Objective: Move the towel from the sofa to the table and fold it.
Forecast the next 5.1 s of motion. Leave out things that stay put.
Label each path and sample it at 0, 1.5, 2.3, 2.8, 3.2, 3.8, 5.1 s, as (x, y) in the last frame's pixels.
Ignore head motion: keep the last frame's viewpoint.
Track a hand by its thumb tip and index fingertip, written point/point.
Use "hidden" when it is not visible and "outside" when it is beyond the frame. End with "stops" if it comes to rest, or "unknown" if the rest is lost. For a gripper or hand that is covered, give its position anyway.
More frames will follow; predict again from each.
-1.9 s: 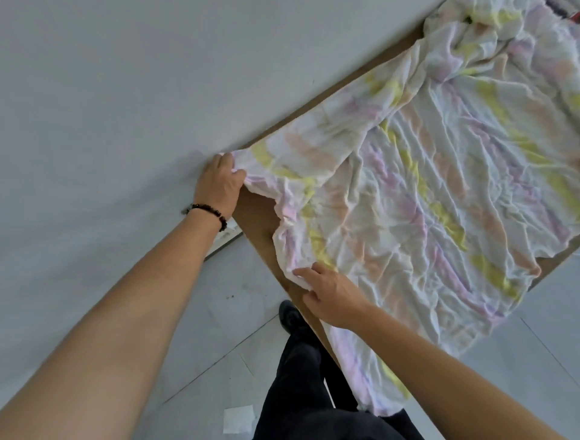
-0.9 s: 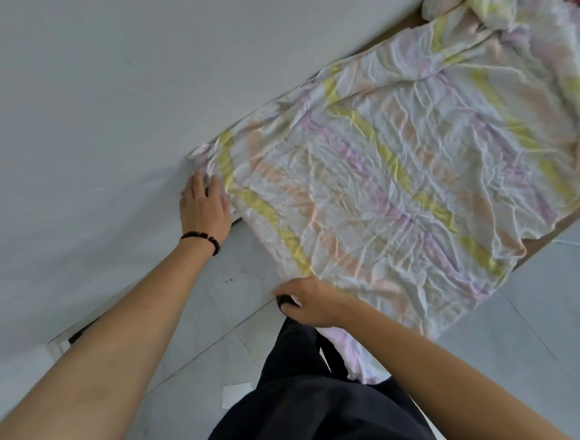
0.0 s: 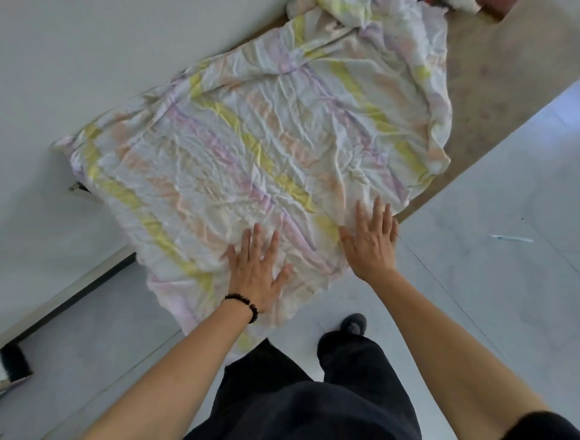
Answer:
white towel with pastel stripes: (267, 163) (349, 101) (392, 100) (408, 83) (405, 97) (435, 75) outside
left hand: (289, 263)/(272, 230) (493, 71)/(495, 81) (523, 116)/(498, 117) (549, 25)/(526, 44) (552, 43)/(548, 46) (570, 26)/(564, 33) outside
right hand: (344, 227)/(360, 203) (453, 12)/(454, 24) outside/(578, 47) (556, 18)/(535, 19) (522, 23)/(499, 24) outside outside

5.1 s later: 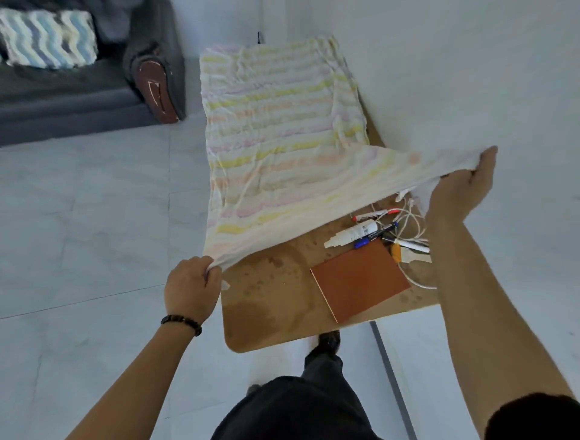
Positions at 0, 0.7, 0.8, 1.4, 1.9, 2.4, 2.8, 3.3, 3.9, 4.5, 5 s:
white towel with pastel stripes: (285, 150) (291, 181) (291, 181) (291, 168) (296, 197) (273, 182) (267, 159) (248, 126) (226, 75) (260, 79) (266, 91)
left hand: (211, 267)/(209, 282) (220, 320)/(230, 341) (220, 315)/(234, 338) (202, 286)/(203, 287) (202, 337)/(196, 338) (162, 273)/(158, 275) (123, 194)/(112, 190) (128, 103)/(127, 106) (141, 20)/(143, 23) (198, 27)/(198, 29) (214, 49)/(205, 47)
right hand: (468, 165)/(473, 148) (402, 296)/(400, 303) (404, 285)/(397, 296) (437, 255)/(426, 254) (481, 307)/(505, 312) (494, 259)/(506, 254) (459, 176)/(471, 172) (378, 107)/(405, 101) outside (338, 13)/(360, 7) (310, 49)/(321, 47)

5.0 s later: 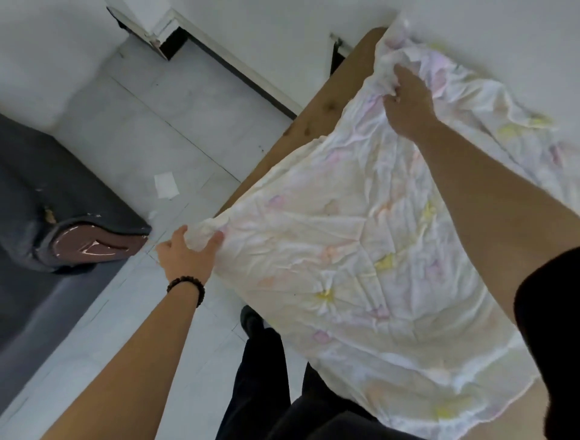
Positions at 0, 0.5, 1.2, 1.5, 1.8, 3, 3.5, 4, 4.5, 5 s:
white towel with pastel stripes: (381, 245) (395, 258) (379, 293) (377, 362) hidden outside hidden (477, 377) (351, 319) (326, 343)
left hand: (222, 232)/(187, 227) (220, 247)/(203, 245) (209, 292)/(210, 287) (206, 264)/(216, 265) unknown
right hand: (390, 96)/(401, 70) (377, 331)/(416, 323) outside/(388, 436) outside unknown

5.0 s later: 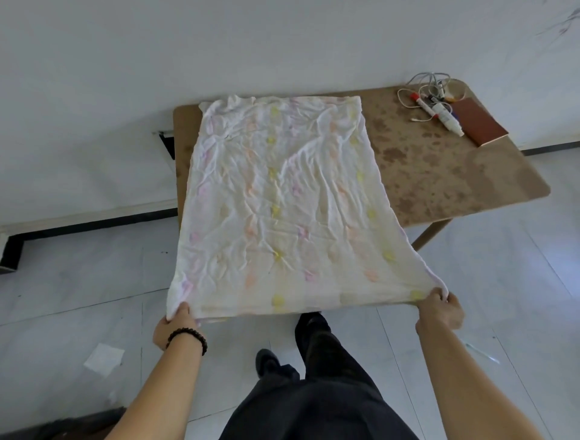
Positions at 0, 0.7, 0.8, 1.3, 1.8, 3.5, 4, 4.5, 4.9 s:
white towel with pastel stripes: (290, 204) (281, 177) (283, 170) (289, 141) (287, 136) (290, 170) (291, 190) (298, 181) (303, 183)
left hand: (186, 306)/(188, 316) (166, 240)/(165, 241) (161, 217)/(165, 222) (178, 116)/(184, 127) (198, 78)/(194, 89) (190, 224)/(198, 206) (228, 237)/(220, 228) (341, 216)/(315, 206) (381, 205)/(372, 234)
right hand: (437, 297)/(429, 292) (430, 221)/(432, 225) (428, 204)/(430, 205) (400, 113)/(412, 107) (366, 87)/(367, 91) unknown

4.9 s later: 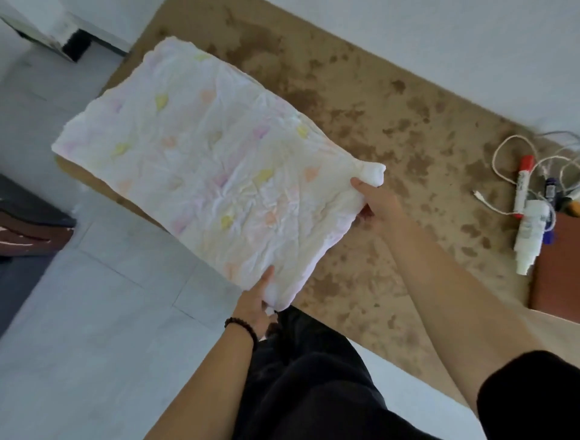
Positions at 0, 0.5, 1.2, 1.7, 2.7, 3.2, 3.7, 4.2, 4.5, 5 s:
white towel with pastel stripes: (222, 168) (249, 199) (257, 193) (257, 185) (234, 173) (195, 159) (220, 155) stops
left hand: (278, 266)/(267, 280) (292, 318)/(291, 317) (251, 263)/(251, 262) (255, 252)/(248, 256) (198, 213)/(186, 218) (90, 164)/(96, 176) (168, 176)/(166, 152) (202, 129)/(206, 104) (232, 104)/(233, 75) (214, 146)/(215, 122)
right hand: (350, 179)/(353, 188) (413, 180)/(415, 178) (400, 170)/(405, 183) (406, 210)/(406, 215) (350, 134)/(365, 131) (202, 51)/(210, 43) (213, 144)/(223, 114) (225, 155)/(263, 128) (220, 186)/(254, 158) (256, 154)/(274, 134)

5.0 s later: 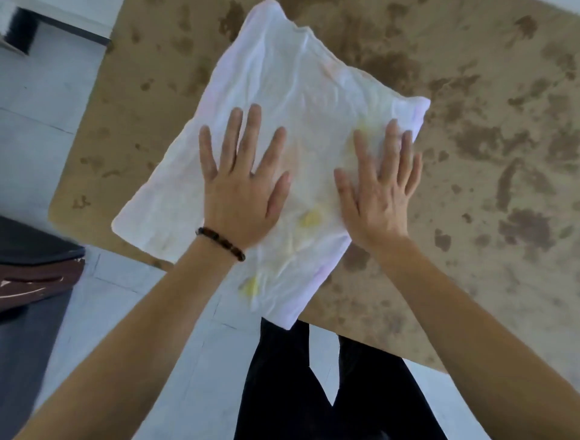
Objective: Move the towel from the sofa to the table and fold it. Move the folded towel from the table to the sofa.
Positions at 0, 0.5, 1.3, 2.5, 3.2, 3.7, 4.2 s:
white towel with pastel stripes: (276, 163) (276, 163) (274, 179) (311, 119) (325, 133) (292, 281) outside
left hand: (284, 171)/(277, 133) (165, 203)/(129, 181) (126, 175)/(135, 170) (308, 112)/(292, 57) (272, 107)/(260, 103) (154, 316)/(84, 272) outside
right hand: (341, 171)/(361, 135) (299, 252)/(319, 218) (307, 306)/(299, 301) (343, 167)/(380, 126) (406, 148)/(419, 140) (448, 250)/(474, 169) outside

